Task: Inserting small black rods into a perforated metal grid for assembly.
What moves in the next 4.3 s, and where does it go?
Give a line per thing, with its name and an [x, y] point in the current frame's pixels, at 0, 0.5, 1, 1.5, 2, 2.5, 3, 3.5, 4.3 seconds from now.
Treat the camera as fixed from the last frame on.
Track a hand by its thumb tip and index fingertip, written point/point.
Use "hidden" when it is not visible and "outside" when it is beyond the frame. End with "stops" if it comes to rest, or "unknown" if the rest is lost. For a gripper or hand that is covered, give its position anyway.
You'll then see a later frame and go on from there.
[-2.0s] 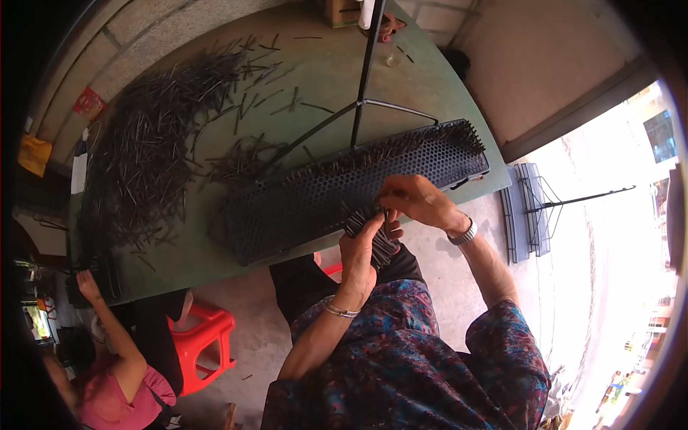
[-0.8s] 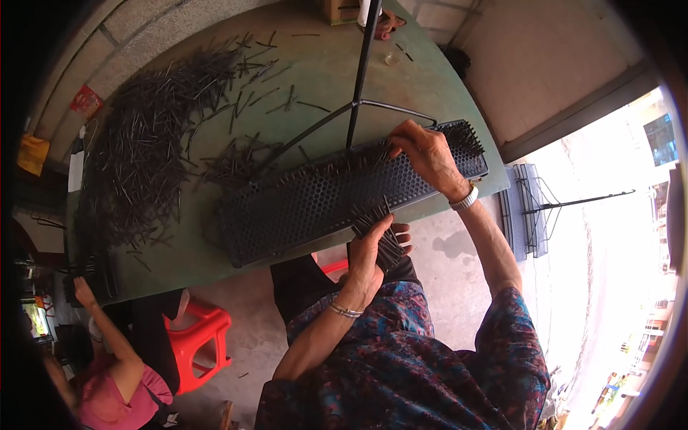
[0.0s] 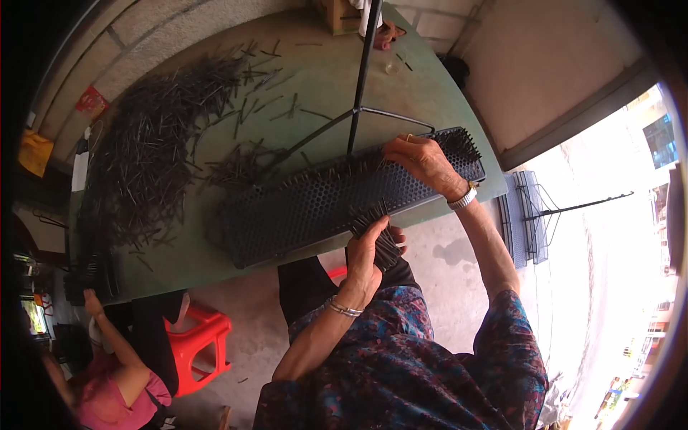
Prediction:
bundle of small black rods: [376, 238] [373, 237] [373, 238] [361, 239] [356, 238] [356, 235] [348, 240] [304, 233] [377, 234]
left hand: [384, 218]/[388, 220] [381, 219]/[385, 218] [383, 220]/[387, 216] [367, 221]/[371, 221] [365, 221]/[368, 221] [365, 217]/[367, 219] [357, 223]/[359, 224] [305, 215]/[304, 218] [393, 221]/[395, 217]
right hand: [391, 156]/[390, 151] [383, 207]/[381, 195] [389, 206]/[387, 206] [415, 154]/[414, 151] [400, 155]/[400, 149] [398, 163]/[395, 155] [405, 191]/[413, 169] [381, 216]/[386, 177] [396, 210]/[395, 210]

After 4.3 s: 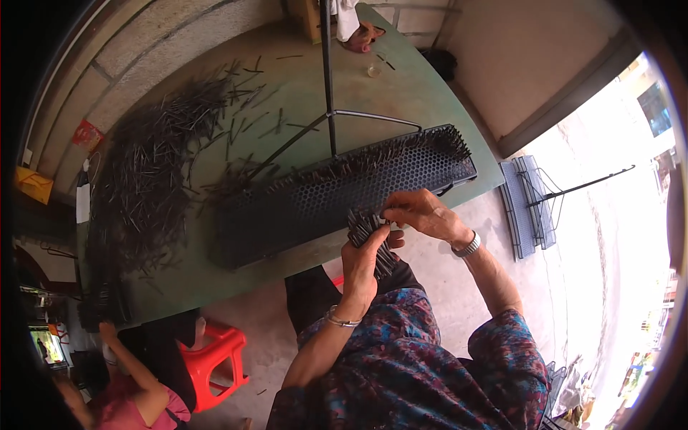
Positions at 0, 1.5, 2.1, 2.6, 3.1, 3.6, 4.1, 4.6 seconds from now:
bundle of small black rods: [371, 241] [384, 235] [380, 235] [377, 232] [382, 233] [387, 234] [387, 232] [384, 227]
left hand: [385, 226]/[388, 221] [392, 216]/[395, 217] [387, 215]/[390, 218] [386, 213]/[390, 214] [395, 215]/[396, 212] [396, 212]/[401, 213] [394, 212]/[400, 211] [392, 208]/[395, 210]
right hand: [388, 215]/[387, 215] [392, 155]/[389, 148] [394, 159]/[390, 151] [391, 159]/[391, 150] [395, 203]/[392, 203] [419, 141]/[419, 141] [408, 142]/[407, 137] [402, 150]/[398, 141]

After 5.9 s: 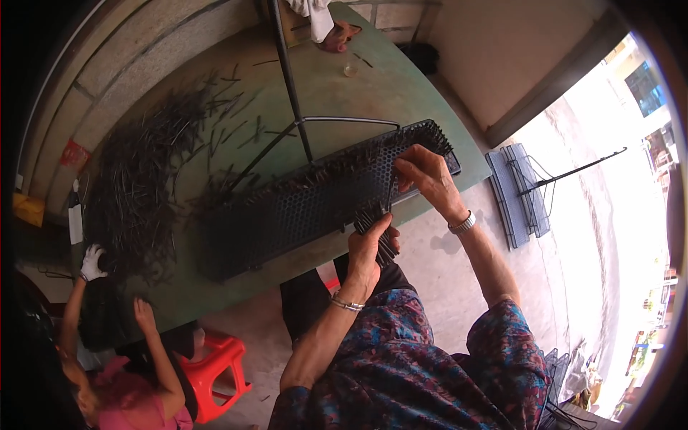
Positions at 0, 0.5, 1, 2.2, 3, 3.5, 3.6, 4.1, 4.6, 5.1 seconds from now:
right hand: [397, 168]/[397, 170] [402, 135]/[404, 134] [402, 137]/[402, 135] [392, 151]/[392, 150] [391, 147]/[392, 144] [389, 157]/[389, 141] [387, 154]/[386, 140] [389, 200]/[390, 200] [416, 133]/[414, 135] [398, 135]/[401, 133]

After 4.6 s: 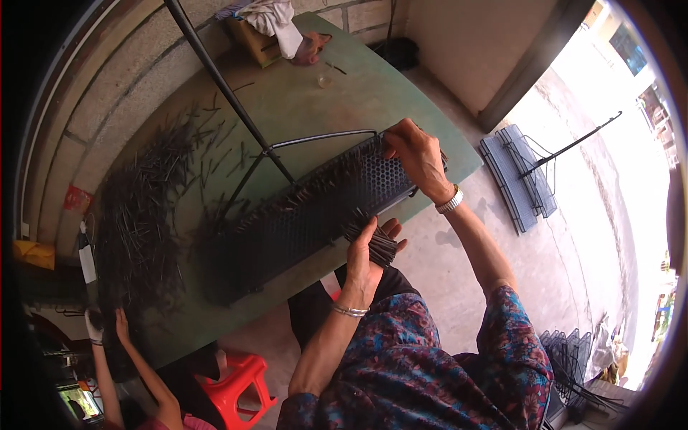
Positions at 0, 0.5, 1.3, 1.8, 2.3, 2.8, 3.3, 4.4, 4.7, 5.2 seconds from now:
right hand: [391, 137]/[390, 138] [375, 141]/[378, 138] [373, 201]/[374, 199] [380, 138]/[381, 135] [378, 175]/[380, 167] [380, 142]/[384, 137] [378, 143]/[380, 139] [374, 151]/[376, 147] [379, 198]/[381, 194] [394, 139]/[397, 134]

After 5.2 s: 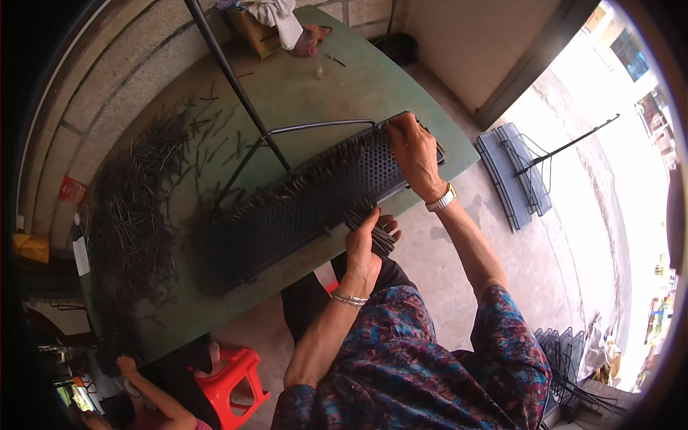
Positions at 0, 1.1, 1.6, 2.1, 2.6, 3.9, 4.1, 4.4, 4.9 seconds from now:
left hand: [375, 209]/[378, 211] [374, 206]/[377, 208] [375, 204]/[379, 202] [373, 203]/[378, 204] [373, 204]/[378, 204] [379, 201]/[385, 199] [385, 202]/[390, 199] [377, 204]/[381, 202] [381, 205]/[385, 203]
right hand: [392, 129]/[395, 125] [377, 142]/[379, 133] [384, 181]/[383, 184] [387, 124]/[384, 124] [386, 131]/[383, 131] [377, 185]/[375, 181] [381, 189]/[379, 189] [400, 145]/[396, 145] [395, 117]/[391, 114]

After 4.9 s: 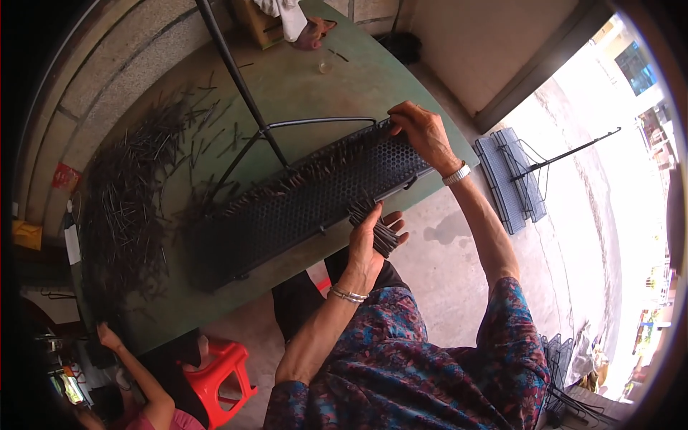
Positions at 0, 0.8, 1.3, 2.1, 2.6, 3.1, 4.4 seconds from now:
right hand: [397, 117]/[393, 114] [390, 142]/[387, 131] [385, 193]/[386, 194] [411, 121]/[409, 120] [401, 123]/[397, 114] [380, 191]/[376, 185] [412, 115]/[415, 111]

